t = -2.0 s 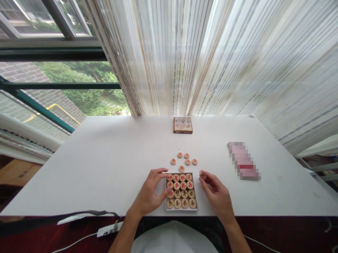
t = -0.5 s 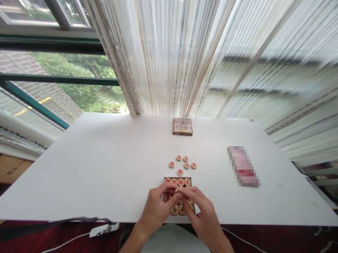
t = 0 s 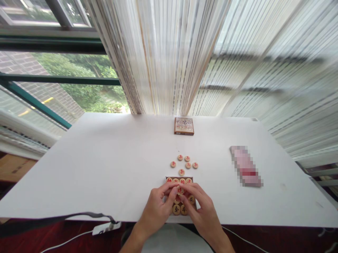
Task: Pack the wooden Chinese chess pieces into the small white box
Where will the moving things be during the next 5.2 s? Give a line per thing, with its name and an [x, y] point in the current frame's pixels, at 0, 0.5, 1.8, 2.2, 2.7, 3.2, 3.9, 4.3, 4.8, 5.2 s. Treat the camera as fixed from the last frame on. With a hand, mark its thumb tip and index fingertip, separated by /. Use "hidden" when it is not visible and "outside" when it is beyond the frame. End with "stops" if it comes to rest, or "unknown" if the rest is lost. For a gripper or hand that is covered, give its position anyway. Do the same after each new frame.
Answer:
round wooden chess piece with red character: [180, 190] [180, 192] [201, 180] [201, 178] [202, 178] [201, 182] [201, 177] [197, 185] [177, 194] [176, 195]
left hand: [178, 189]/[183, 184] [180, 196]/[181, 187] [165, 185]/[168, 179] [165, 185]/[168, 179] [165, 185]/[167, 178] [165, 185]/[168, 179] [165, 185]/[168, 179] [166, 189]/[169, 182] [179, 198]/[178, 197] [179, 198]/[179, 199]
right hand: [183, 196]/[178, 187] [184, 197]/[180, 188] [201, 182]/[201, 180] [204, 180]/[202, 176] [201, 183]/[202, 174] [202, 183]/[200, 181] [202, 182]/[201, 173] [198, 191]/[196, 181] [183, 205]/[175, 193] [181, 205]/[174, 193]

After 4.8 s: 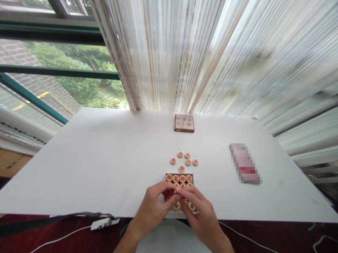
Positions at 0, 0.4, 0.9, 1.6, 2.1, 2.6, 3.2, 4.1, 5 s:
round wooden chess piece with red character: [177, 190] [177, 191] [187, 186] [199, 176] [199, 175] [199, 175] [198, 179] [178, 195] [177, 195]
left hand: [180, 194]/[179, 193] [179, 194]/[179, 195] [171, 187]/[174, 184] [169, 191]/[175, 186] [171, 195]/[179, 188] [174, 196]/[185, 189] [166, 188]/[172, 183] [167, 196]/[171, 195] [167, 196]/[171, 194]
right hand: [183, 201]/[175, 189] [181, 201]/[175, 189] [191, 190]/[188, 185] [202, 180]/[199, 175] [200, 181]/[199, 174] [200, 180]/[199, 174] [199, 185]/[198, 180] [183, 199]/[178, 197] [181, 198]/[178, 197]

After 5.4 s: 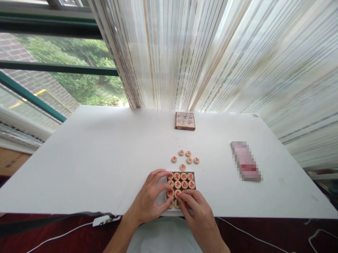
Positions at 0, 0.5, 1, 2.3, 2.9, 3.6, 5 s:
round wooden chess piece with red character: [174, 160] [174, 160] [174, 160] [174, 158] [187, 183] [188, 191] [188, 189]
left hand: [168, 195]/[172, 192] [171, 197]/[175, 194] [173, 196]/[177, 195] [175, 161]/[177, 155] [186, 192]/[187, 180] [187, 199]/[190, 188] [187, 192]/[190, 187]
right hand: [183, 200]/[178, 196] [205, 186]/[203, 183] [205, 184]/[202, 182] [205, 184]/[202, 182] [200, 192]/[197, 186] [193, 195]/[190, 189] [191, 194]/[189, 186]

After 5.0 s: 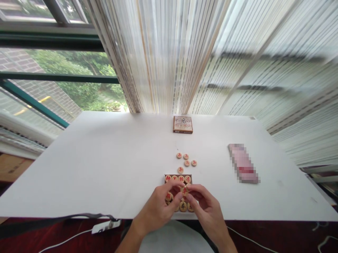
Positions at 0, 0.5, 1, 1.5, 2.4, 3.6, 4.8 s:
left hand: [183, 193]/[186, 188] [186, 192]/[185, 191] [183, 188]/[187, 186] [186, 196]/[189, 186] [185, 197]/[186, 186] [184, 188]/[188, 189] [190, 200]/[192, 191]

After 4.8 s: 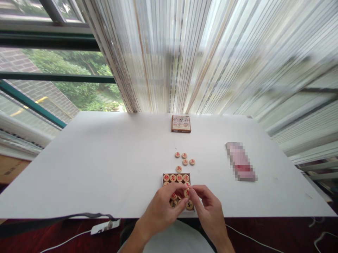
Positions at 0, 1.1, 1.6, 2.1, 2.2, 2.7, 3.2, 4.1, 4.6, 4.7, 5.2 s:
round wooden chess piece with red character: [187, 193] [184, 192] [186, 190] [195, 190] [194, 191] [185, 195] [181, 195] stops
left hand: [187, 198]/[190, 189] [186, 192]/[186, 191] [183, 190]/[187, 189] [172, 188]/[175, 185] [174, 191]/[177, 188] [171, 199]/[173, 195] [171, 198]/[174, 196] [178, 201]/[181, 197] [178, 199]/[180, 196] [177, 198]/[179, 195] [173, 189]/[175, 187]
right hand: [191, 192]/[188, 190] [186, 198]/[184, 192] [187, 197]/[186, 191] [196, 194]/[197, 189] [195, 195]/[197, 190] [189, 196]/[187, 195] [184, 197]/[181, 196] [187, 201]/[183, 198] [186, 200]/[183, 197] [188, 199]/[185, 197] [194, 193]/[190, 191]

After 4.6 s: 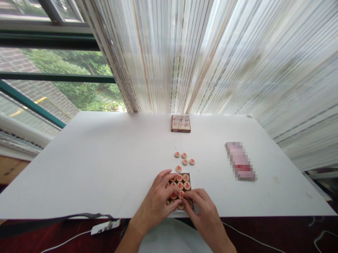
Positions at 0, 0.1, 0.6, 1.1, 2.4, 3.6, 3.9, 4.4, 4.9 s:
round wooden chess piece with red character: [178, 169] [178, 169] [178, 169] [178, 169] [176, 162] stops
left hand: [178, 199]/[180, 195] [177, 198]/[179, 195] [173, 188]/[175, 186] [172, 171]/[176, 171] [177, 164]/[176, 160] stops
right hand: [186, 200]/[183, 197] [188, 199]/[185, 196] [195, 193]/[191, 191] [201, 184]/[196, 179] [191, 165]/[188, 159] [193, 164]/[190, 159] stops

